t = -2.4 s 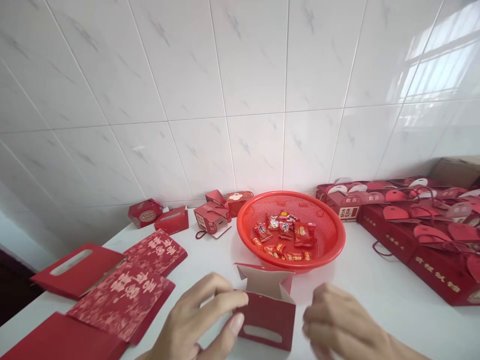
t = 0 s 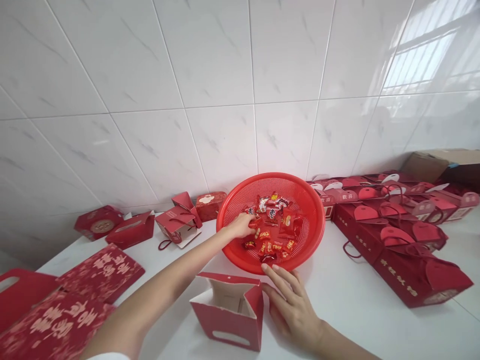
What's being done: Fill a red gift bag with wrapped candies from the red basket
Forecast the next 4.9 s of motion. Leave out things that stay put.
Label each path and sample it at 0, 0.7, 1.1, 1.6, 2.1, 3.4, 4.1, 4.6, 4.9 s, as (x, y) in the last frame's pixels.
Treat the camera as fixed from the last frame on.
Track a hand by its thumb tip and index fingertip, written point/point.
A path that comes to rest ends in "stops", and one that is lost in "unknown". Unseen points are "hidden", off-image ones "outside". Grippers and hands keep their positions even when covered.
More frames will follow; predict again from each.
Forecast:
red plastic basket: (271, 223) (256, 201) (259, 198) stops
white and red wrapped candy: (263, 205) (263, 205) (240, 206) (244, 209) (248, 215) (253, 199) (244, 211) stops
left hand: (255, 232)/(256, 223) (257, 219)/(258, 212) (243, 205)/(245, 197) (248, 216)/(244, 200) (252, 212)/(246, 202) (251, 205)/(252, 195) (247, 230)/(251, 226) (253, 234)/(250, 220) (252, 234)/(253, 227)
right hand: (280, 295)/(262, 286) (273, 254)/(271, 259) (270, 253)/(266, 256) stops

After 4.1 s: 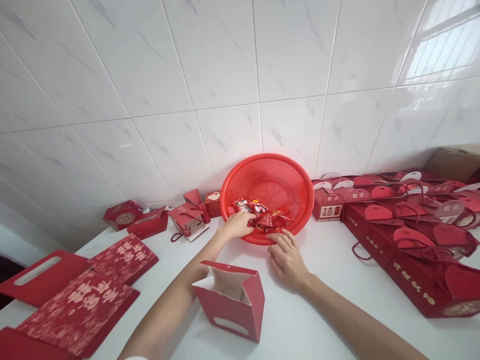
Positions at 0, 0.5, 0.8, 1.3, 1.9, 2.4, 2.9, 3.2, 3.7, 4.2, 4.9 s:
red plastic basket: (267, 198) (266, 199) (265, 198) (259, 199) (256, 202) (254, 202) (255, 198) (259, 197) (268, 193) stops
left hand: (251, 227)/(255, 222) (257, 231)/(255, 217) (256, 231)/(257, 224) (257, 218)/(262, 219) (252, 231)/(260, 221) (258, 237)/(262, 222) (255, 238)/(264, 225) (259, 230)/(258, 224) (272, 240)/(268, 230) (274, 239)/(273, 225) (280, 238)/(280, 232)
right hand: (274, 252)/(268, 255) (274, 252)/(268, 255) (274, 252)/(268, 255) (275, 251)/(272, 256) (275, 251)/(272, 258) (277, 250)/(267, 245) (277, 251)/(267, 238) (276, 249)/(268, 238) (273, 243)/(270, 238) (274, 241)/(270, 242) (280, 237)/(276, 234)

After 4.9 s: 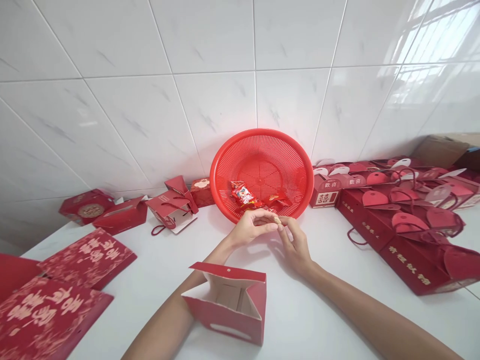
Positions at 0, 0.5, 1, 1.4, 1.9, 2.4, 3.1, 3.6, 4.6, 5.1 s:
left hand: (279, 227)/(278, 221) (282, 228)/(279, 225) (281, 227)/(280, 225) (283, 228)/(280, 226) (281, 225)/(281, 225) (277, 214)/(282, 223) (278, 218)/(281, 220) (258, 218)/(267, 220) (254, 222)/(266, 220) (255, 221)/(267, 215)
right hand: (279, 226)/(273, 223) (275, 227)/(272, 226) (276, 228)/(272, 228) (277, 228)/(272, 228) (276, 227)/(271, 227) (278, 225)/(272, 229) (277, 226)/(272, 231) (273, 228)/(273, 235) (276, 224)/(272, 229) (276, 223)/(273, 229)

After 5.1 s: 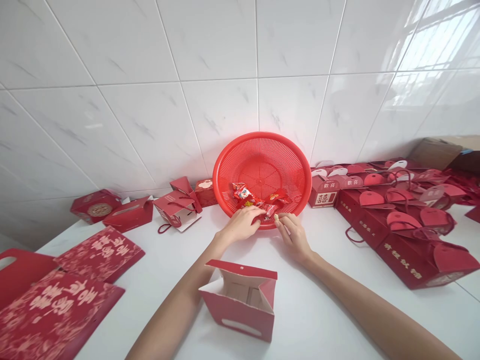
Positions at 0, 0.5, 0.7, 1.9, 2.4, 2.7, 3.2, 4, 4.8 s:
red plastic basket: (263, 180) (261, 179) (261, 178) (261, 180) (262, 182) (263, 184) (267, 185) (264, 191) (265, 190)
left hand: (257, 219)/(268, 214) (258, 220)/(269, 215) (258, 220)/(269, 217) (257, 220)/(263, 200) (258, 220)/(262, 219) (258, 224)/(263, 207) (259, 225)/(261, 213) (251, 228)/(253, 227) (252, 224)/(257, 213)
right hand: (277, 221)/(274, 227) (291, 205)/(284, 211) (296, 199)/(290, 207) (268, 218)/(263, 208) (269, 215)/(269, 201) (271, 217)/(269, 198) (267, 219)/(265, 202) (272, 219)/(266, 211) (275, 220)/(267, 212)

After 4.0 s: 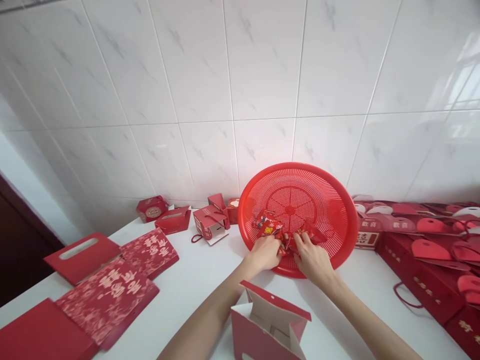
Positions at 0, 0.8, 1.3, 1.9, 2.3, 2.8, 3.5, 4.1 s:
red plastic basket: (298, 219) (299, 218) (301, 216) (293, 215) (293, 222) (297, 238) stops
left hand: (278, 255)/(279, 255) (278, 250)/(284, 240) (280, 248)/(288, 231) (283, 265)/(293, 246) (289, 242)/(289, 240) (287, 253)/(281, 261) (284, 275)/(285, 252) unknown
right hand: (300, 250)/(294, 240) (304, 252)/(295, 242) (299, 243)/(300, 230) (303, 233)/(301, 222) (307, 228)/(304, 220) (303, 232)/(298, 228) (297, 268)/(289, 254) (293, 276)/(283, 249)

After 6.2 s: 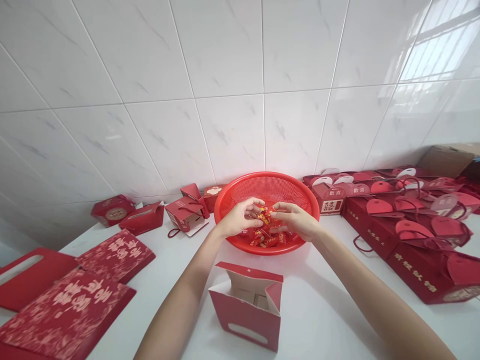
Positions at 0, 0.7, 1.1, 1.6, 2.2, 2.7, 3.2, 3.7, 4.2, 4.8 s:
white and red wrapped candy: (247, 213) (247, 213) (247, 213) (247, 213) (265, 200) (261, 207) (261, 215) (265, 215) (267, 216) (277, 186)
red and gold wrapped candy: (269, 213) (279, 214) (287, 224) (281, 216) (284, 200) (281, 201) (278, 207) (285, 206) (279, 210) (295, 193)
left hand: (265, 226)/(264, 207) (265, 237)/(269, 225) (276, 252)/(279, 242) (273, 247)/(274, 250) (262, 206)/(260, 198) (266, 206)/(264, 194) (260, 223)/(264, 217) (261, 220)/(257, 220) (258, 228)/(261, 220) (260, 195)/(259, 185)
right hand: (268, 214)/(272, 214) (279, 211)/(280, 215) (297, 236)/(293, 234) (279, 218)/(285, 219) (282, 198)/(286, 200) (284, 193)/(289, 199) (277, 199)/(284, 206) (286, 195)/(291, 203) (280, 202)/(288, 208) (291, 190)/(292, 197)

